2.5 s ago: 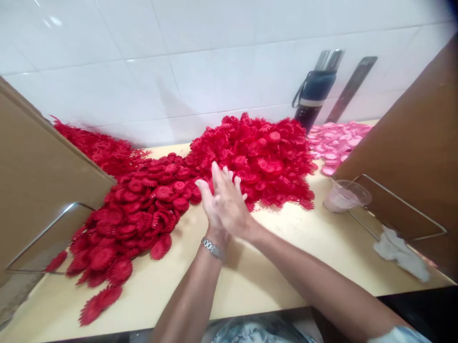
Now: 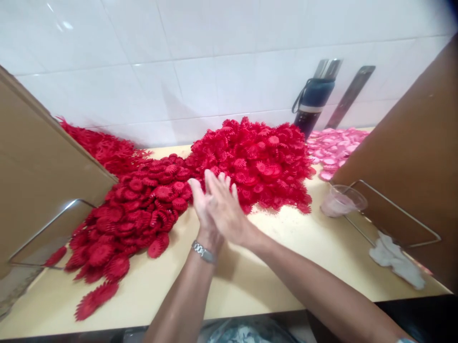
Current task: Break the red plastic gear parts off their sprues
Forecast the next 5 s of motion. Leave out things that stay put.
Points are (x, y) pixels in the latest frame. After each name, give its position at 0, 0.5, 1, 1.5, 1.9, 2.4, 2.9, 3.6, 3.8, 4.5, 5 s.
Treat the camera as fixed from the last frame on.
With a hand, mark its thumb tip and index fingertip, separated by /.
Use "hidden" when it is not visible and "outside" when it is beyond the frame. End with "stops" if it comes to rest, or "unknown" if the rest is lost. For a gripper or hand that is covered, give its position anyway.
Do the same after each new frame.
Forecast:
stack of red gear-shaped pieces: hidden hidden hidden hidden hidden (234, 217) (227, 210) (231, 208) (231, 208) (235, 210) (230, 208)
left hand: (192, 183)/(214, 168) (209, 182)/(229, 170) (214, 189)/(215, 177) (191, 191)/(214, 171) (187, 192)/(210, 171) (222, 192)/(235, 187) (212, 195)/(220, 193) (230, 203)/(232, 202) (231, 207)/(233, 203) (232, 206)/(237, 203) (226, 203)/(231, 200)
right hand: (204, 192)/(205, 170) (214, 179)/(219, 162) (205, 173)/(203, 166) (209, 184)/(211, 162) (209, 187)/(213, 162) (220, 168)/(219, 150) (225, 215)/(219, 205) (232, 202)/(228, 206) (240, 196)/(233, 199) (234, 204)/(231, 209) (247, 191)/(243, 185)

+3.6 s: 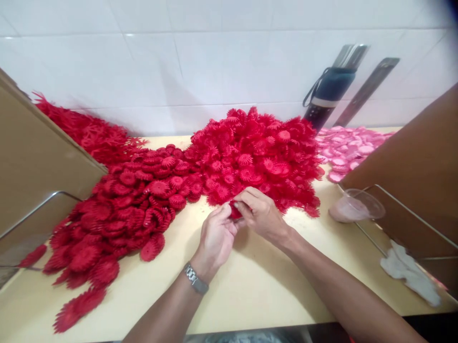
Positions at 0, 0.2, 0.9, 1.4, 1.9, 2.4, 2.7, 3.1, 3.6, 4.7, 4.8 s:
left hand: (235, 204)/(237, 203) (237, 208)/(239, 204) (238, 207)/(244, 204) (231, 203)/(237, 200) (238, 206)/(240, 209) (236, 205)/(239, 207) (239, 205)/(239, 209) (234, 204)/(237, 206) (234, 204)/(236, 213) (230, 203)/(233, 208) (229, 203)/(233, 208)
right hand: (237, 202)/(232, 206) (246, 196)/(238, 198) (239, 205)/(236, 210) (254, 190)/(250, 183) (246, 199)/(241, 203) (235, 212)/(237, 207) (241, 202)/(237, 208) (268, 180)/(264, 169) (253, 195)/(243, 193) (281, 184)/(266, 177) (287, 178)/(275, 169)

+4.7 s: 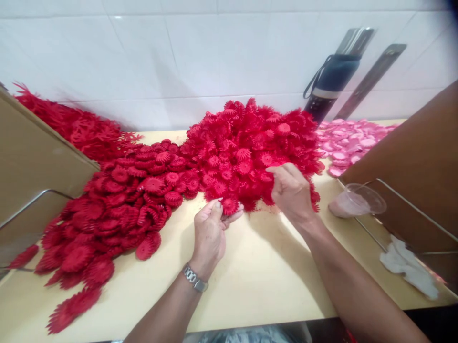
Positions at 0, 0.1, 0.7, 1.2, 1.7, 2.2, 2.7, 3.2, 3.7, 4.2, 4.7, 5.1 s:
stack of red gear-shaped pieces: (230, 206) (232, 205) (237, 203) (236, 206) (234, 206) (236, 204) (240, 204) (231, 207) (237, 206) (233, 206) (233, 207) (236, 210)
left hand: (227, 200)/(230, 205) (227, 200)/(231, 205) (231, 210)/(233, 196) (234, 202)/(237, 205) (231, 201)/(234, 203) (229, 200)/(231, 208) (234, 201)/(238, 205) (229, 199)/(232, 204) (234, 201)/(240, 202) (232, 201)/(233, 208) (229, 201)/(234, 205) (234, 203)/(238, 206)
right hand: (280, 180)/(264, 172) (286, 173)/(274, 165) (235, 204)/(236, 197) (242, 198)/(236, 200) (247, 193)/(247, 185) (253, 194)/(241, 192) (233, 205)/(231, 200) (262, 184)/(248, 175) (235, 208)/(236, 206) (243, 201)/(231, 199) (274, 172)/(268, 163) (238, 204)/(234, 208)

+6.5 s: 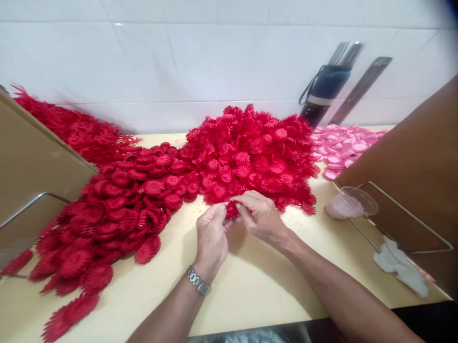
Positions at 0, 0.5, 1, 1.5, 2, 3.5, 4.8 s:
right hand: (240, 204)/(229, 204) (280, 178)/(269, 168) (238, 206)/(232, 211) (294, 174)/(283, 164) (234, 207)/(233, 207) unknown

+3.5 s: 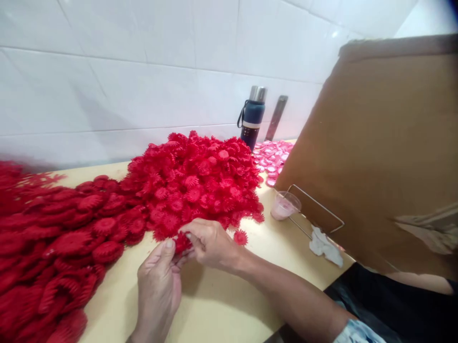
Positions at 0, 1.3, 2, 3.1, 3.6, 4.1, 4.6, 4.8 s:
left hand: (184, 238)/(181, 238) (179, 243)/(183, 240) (179, 243)/(180, 250) (166, 241)/(163, 247) (181, 244)/(177, 249) (176, 244)/(176, 243) (182, 245)/(179, 254) (174, 245)/(169, 258)

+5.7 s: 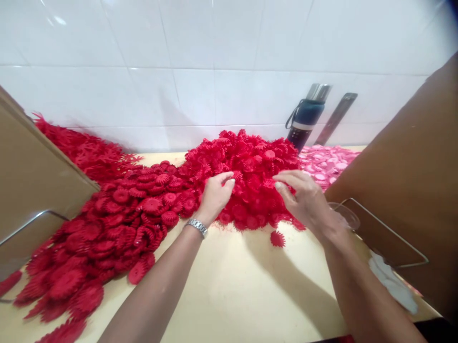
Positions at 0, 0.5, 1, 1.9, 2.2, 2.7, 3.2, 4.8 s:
stack of red gear-shaped pieces: hidden hidden hidden (124, 237) (147, 248) (239, 241) (275, 236) (347, 206)
left hand: (234, 180)/(238, 173) (209, 230)/(215, 231) (181, 272)/(193, 269) (135, 278)/(139, 261) (151, 247)/(149, 246) (240, 238)/(237, 232) (271, 237)/(267, 227) (261, 235)/(262, 236)
right hand: (278, 184)/(273, 183) (267, 214)/(265, 217) (258, 222)/(275, 232) (133, 239)/(117, 223) (152, 256)/(136, 232) (249, 245)/(240, 240) (291, 239)/(282, 241) (357, 206)/(354, 215)

